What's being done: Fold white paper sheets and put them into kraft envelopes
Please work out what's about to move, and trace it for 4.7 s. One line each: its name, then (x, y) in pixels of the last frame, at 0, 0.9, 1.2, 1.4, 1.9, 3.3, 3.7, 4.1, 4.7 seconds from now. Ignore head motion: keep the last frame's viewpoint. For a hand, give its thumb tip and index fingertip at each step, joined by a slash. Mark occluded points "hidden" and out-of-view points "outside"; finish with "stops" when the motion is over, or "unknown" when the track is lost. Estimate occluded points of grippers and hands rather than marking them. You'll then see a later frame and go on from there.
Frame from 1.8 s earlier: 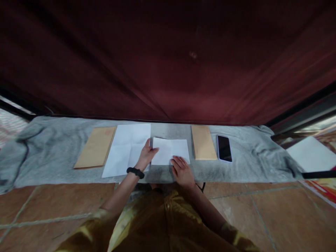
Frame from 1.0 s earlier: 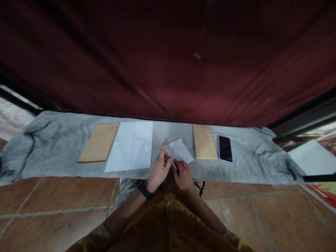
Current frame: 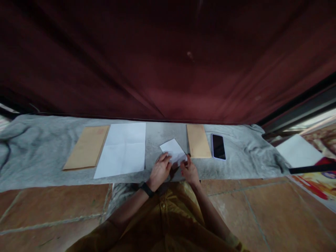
folded white paper sheet: (173, 152) (170, 152) (171, 150) (172, 152) (171, 142) (165, 154) stops
left hand: (170, 163)/(173, 158) (165, 154)/(164, 145) (174, 163)/(168, 147) (174, 167)/(170, 149) (156, 157)/(158, 141) (168, 175)/(171, 170) (168, 176)/(172, 170) (166, 176)/(170, 173) (163, 178)/(170, 172)
right hand: (182, 163)/(185, 155) (182, 164)/(181, 160) (180, 162)/(177, 162) (179, 162)/(176, 162) (177, 155)/(174, 154) (167, 157)/(164, 153) (166, 150)/(164, 146) (167, 165)/(164, 159) (164, 154)/(162, 148)

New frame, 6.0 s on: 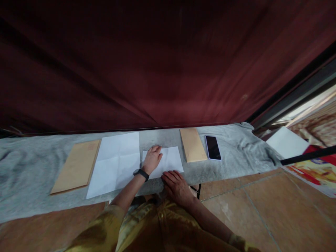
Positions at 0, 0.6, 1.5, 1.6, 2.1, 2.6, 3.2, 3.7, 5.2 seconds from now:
left hand: (161, 153)/(163, 148) (163, 169)/(167, 163) (163, 156)/(163, 150) (162, 155)/(163, 150) (160, 158)/(161, 150) (158, 168)/(159, 156) (159, 167)/(153, 156) (159, 167)/(156, 156) (162, 152)/(163, 151)
right hand: (166, 187)/(161, 178) (166, 186)/(162, 176) (167, 185)/(162, 176) (167, 185)/(162, 176) (167, 184)/(162, 176) (160, 167)/(158, 158) (171, 169)/(172, 157) (166, 181)/(163, 171) (168, 182)/(164, 172)

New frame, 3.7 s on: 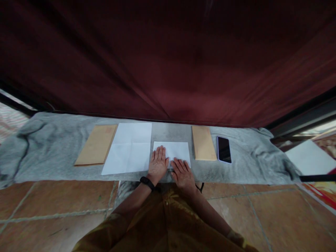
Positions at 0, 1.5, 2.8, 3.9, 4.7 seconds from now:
left hand: (168, 159)/(166, 148) (172, 145)/(173, 144) (156, 167)/(162, 163) (160, 165)/(160, 159) (160, 162)/(156, 151)
right hand: (173, 172)/(171, 163) (175, 174)/(172, 164) (183, 166)/(178, 161) (184, 162)/(182, 158) (182, 158)/(184, 152)

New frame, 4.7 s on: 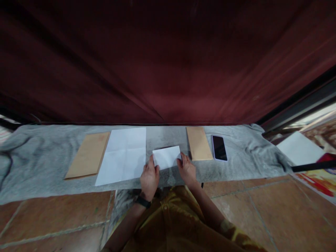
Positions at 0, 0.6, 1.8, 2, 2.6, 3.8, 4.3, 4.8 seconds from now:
left hand: (157, 166)/(152, 156) (156, 166)/(155, 158) (156, 169)/(159, 161) (162, 171)/(168, 163) (174, 181)/(173, 167) (163, 186)/(161, 170) (165, 183)/(161, 169) (168, 183)/(166, 170)
right hand: (179, 161)/(181, 154) (178, 160)/(180, 154) (178, 161)/(179, 154) (178, 160)/(179, 155) (175, 161)/(174, 155) (180, 166)/(176, 157) (175, 167)/(173, 158) (163, 170)/(160, 163)

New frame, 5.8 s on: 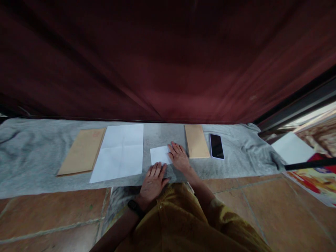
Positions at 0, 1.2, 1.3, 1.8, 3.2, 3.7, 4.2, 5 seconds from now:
left hand: (167, 179)/(166, 166) (167, 179)/(165, 166) (168, 179)/(165, 166) (167, 180)/(164, 166) (164, 175)/(163, 160) (165, 176)/(163, 162) (164, 179)/(162, 164) (164, 172)/(162, 159)
right hand: (169, 154)/(168, 146) (169, 147)/(169, 138) (165, 154)/(164, 144) (165, 151)/(164, 144) (173, 151)/(173, 151) (172, 158)/(169, 151) (168, 172)/(166, 161) (172, 171)/(170, 162)

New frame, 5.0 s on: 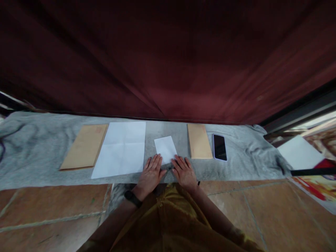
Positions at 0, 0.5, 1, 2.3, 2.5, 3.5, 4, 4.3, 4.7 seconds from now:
left hand: (165, 171)/(164, 158) (162, 156)/(159, 147) (165, 151)/(162, 142) (172, 177)/(172, 162) (171, 179)/(170, 165) (168, 177)/(168, 165) stops
right hand: (173, 171)/(171, 161) (173, 170)/(171, 161) (174, 169)/(172, 161) (175, 167)/(172, 159) (168, 165)/(164, 159) (158, 153)/(155, 146) (164, 144)/(165, 136) (173, 148)/(174, 141) (176, 153)/(176, 149)

